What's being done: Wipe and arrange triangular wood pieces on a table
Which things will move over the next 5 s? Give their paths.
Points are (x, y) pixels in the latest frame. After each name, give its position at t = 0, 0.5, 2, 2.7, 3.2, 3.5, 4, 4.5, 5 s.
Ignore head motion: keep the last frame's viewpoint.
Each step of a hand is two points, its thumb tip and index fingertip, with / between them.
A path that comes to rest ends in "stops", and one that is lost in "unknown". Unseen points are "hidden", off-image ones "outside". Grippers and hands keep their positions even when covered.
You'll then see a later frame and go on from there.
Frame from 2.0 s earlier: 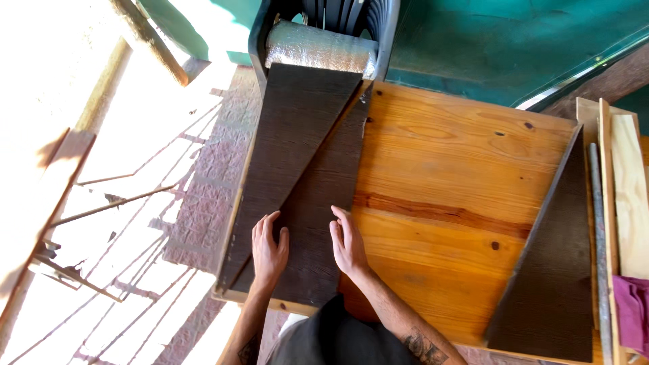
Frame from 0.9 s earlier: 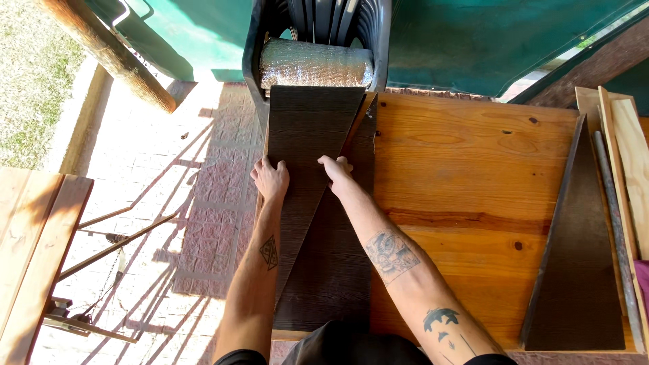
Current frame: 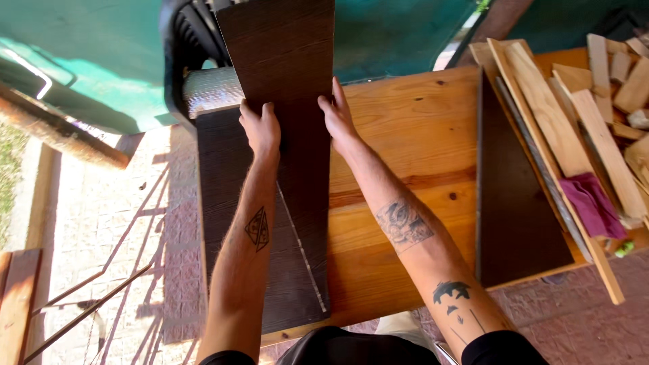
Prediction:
dark triangular wood piece: (297, 106) (418, 132) (441, 150) (442, 152) (448, 149) (451, 147) (451, 145) stops
left hand: (270, 105)/(246, 100) (397, 126)/(373, 124) (420, 154)/(399, 143) (431, 165)/(399, 151) (443, 172)/(410, 148) (446, 170)/(414, 146) (447, 167)/(416, 146) (449, 171)/(415, 144) (448, 176)/(420, 147)
right hand: (320, 96)/(336, 76) (440, 120)/(451, 110) (452, 140)/(463, 142) (494, 162)/(498, 152) (500, 179)/(517, 160) (496, 179)/(512, 160) stops

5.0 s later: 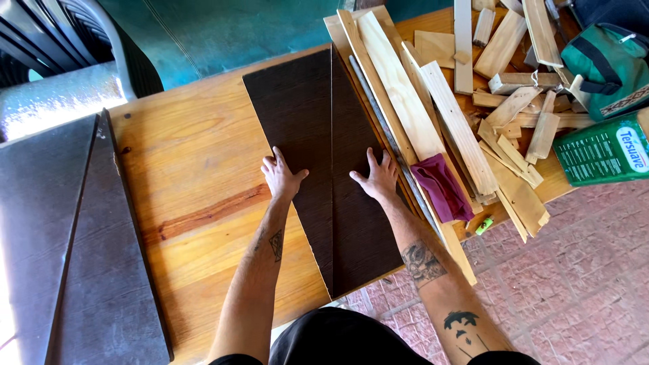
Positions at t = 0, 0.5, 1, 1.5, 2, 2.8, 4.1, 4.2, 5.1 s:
purple cloth: (441, 189) (441, 189) (441, 189) (428, 179) (388, 217) (122, 312) outside (62, 339) (57, 301)
left hand: (308, 174)/(274, 147) (321, 190)/(303, 163) (336, 238)/(336, 218) (325, 244)/(326, 227) (289, 264)/(289, 247) (132, 336)/(128, 318) outside outside/(13, 364) outside/(65, 347)
right hand: (350, 173)/(369, 149) (343, 192)/(352, 167) (378, 214)/(384, 197) (414, 188)/(433, 161) (386, 232)/(389, 216) (159, 315)/(138, 304) outside (102, 342)/(85, 340) (89, 305)/(79, 296)

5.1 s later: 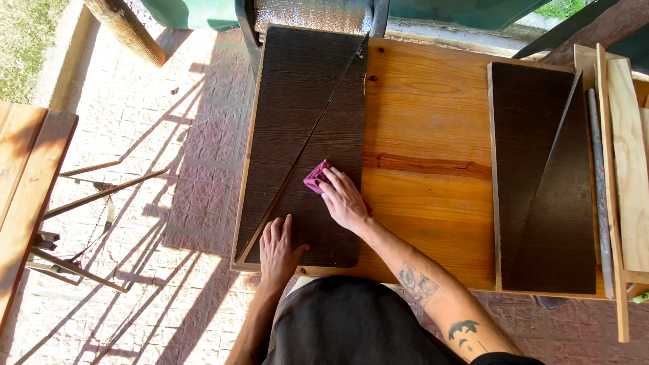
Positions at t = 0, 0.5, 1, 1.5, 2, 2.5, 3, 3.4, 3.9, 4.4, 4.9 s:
purple cloth: (320, 178) (325, 201) (314, 193) (323, 140) (355, 91) (353, 115) (352, 80) (361, 83) (357, 73) (365, 58) (327, 154)
left hand: (309, 248)/(290, 216) (308, 248)/(294, 214) (318, 230)/(297, 208) (351, 208)/(323, 172) (350, 207)/(323, 171) (349, 211)/(322, 167) (348, 213)/(320, 170) (349, 215)/(321, 171) (348, 220)/(320, 173) (349, 221)/(321, 174) (348, 213)/(313, 173)
right hand: (323, 193)/(318, 182) (333, 217)/(329, 210) (323, 210)/(314, 199) (327, 159)/(323, 149) (361, 104)/(354, 95) (366, 124)/(353, 117) (360, 92)/(354, 93) (375, 93)/(361, 91) (368, 86)/(358, 80) (366, 70)/(365, 67) (334, 168)/(327, 157)

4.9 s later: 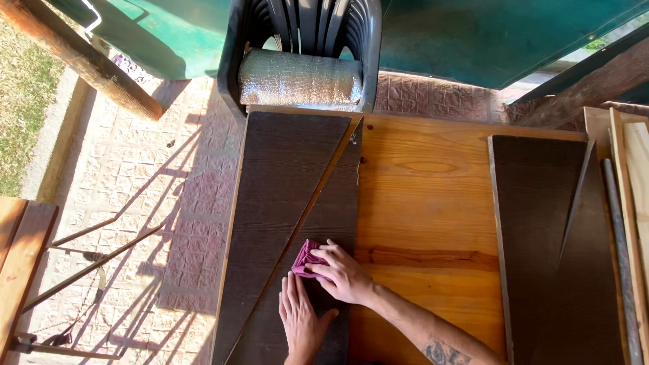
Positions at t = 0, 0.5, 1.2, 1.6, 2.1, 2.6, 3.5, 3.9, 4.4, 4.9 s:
purple cloth: (308, 260) (297, 243) (287, 288) (304, 334) outside (294, 357) (557, 338) outside outside outside
left hand: (337, 313)/(295, 275) (287, 333)/(268, 312) (270, 349)/(252, 325) (270, 359)/(254, 331) (283, 348)/(276, 318) (283, 340)/(277, 312) (524, 357)/(509, 321) outside/(611, 342) outside/(583, 345) outside/(436, 340)
right hand: (317, 276)/(307, 265) (304, 261)/(293, 244) (297, 308)/(283, 294) (315, 357)/(302, 341) outside outside (560, 358)/(564, 347) outside outside outside/(527, 363)

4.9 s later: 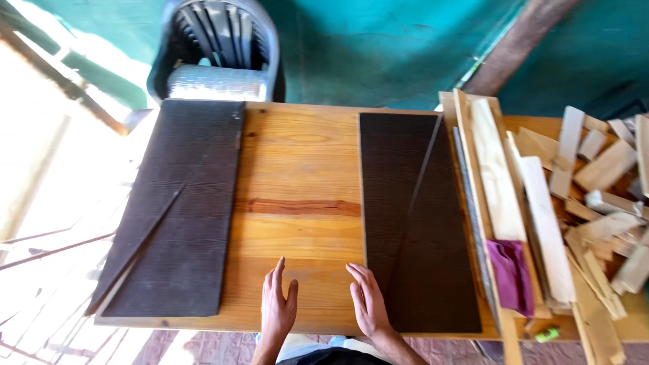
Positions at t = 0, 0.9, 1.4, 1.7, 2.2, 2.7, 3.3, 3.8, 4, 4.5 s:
dark triangular wood piece: (190, 248) (188, 243) (207, 243) (212, 243) (218, 257) (285, 259) (321, 264) (324, 263) (325, 263) (328, 259)
left hand: (293, 282)/(282, 259) (186, 242)/(165, 220) (191, 228)/(172, 213) (193, 232)/(183, 227) (200, 221)/(201, 205) (269, 222)/(271, 205) (300, 231)/(302, 215) (304, 229)/(306, 214) (304, 230)/(306, 214) (308, 228)/(307, 220)
right hand: (355, 284)/(348, 267) (211, 246)/(231, 222) (231, 250)/(252, 225) (225, 257)/(252, 241) (243, 249)/(262, 241) (317, 257)/(330, 251) (355, 263)/(359, 257) (358, 263)/(360, 260) (357, 263)/(360, 260) (357, 265)/(357, 252)

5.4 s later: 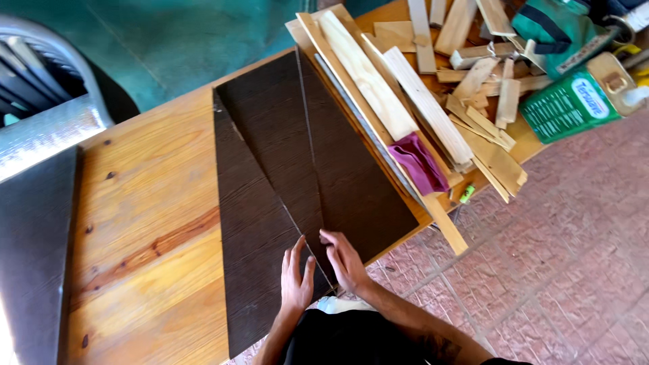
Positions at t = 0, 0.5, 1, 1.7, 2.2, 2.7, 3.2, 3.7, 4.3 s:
dark triangular wood piece: (32, 238) (32, 238) (32, 238) (32, 238) (32, 238) (43, 249) (55, 262) (58, 260) (57, 250)
purple cloth: (419, 164) (406, 158) (404, 162) (227, 284) (72, 352) (39, 340) (38, 347) (19, 330) (42, 292)
left hand: (310, 258)/(303, 238) (345, 217)/(341, 195) (326, 230)/(323, 210) (213, 308)/(200, 291) outside/(34, 364) (54, 342)/outside (76, 360)/outside (74, 356)/outside (75, 357)/(28, 345)
right hand: (329, 248)/(321, 231) (404, 172)/(421, 152) (409, 179)/(417, 162) (245, 292)/(234, 278) (91, 361)/(75, 346) (53, 350)/(43, 333) (54, 355)/(40, 341) (36, 338)/(19, 326) (63, 293)/(46, 299)

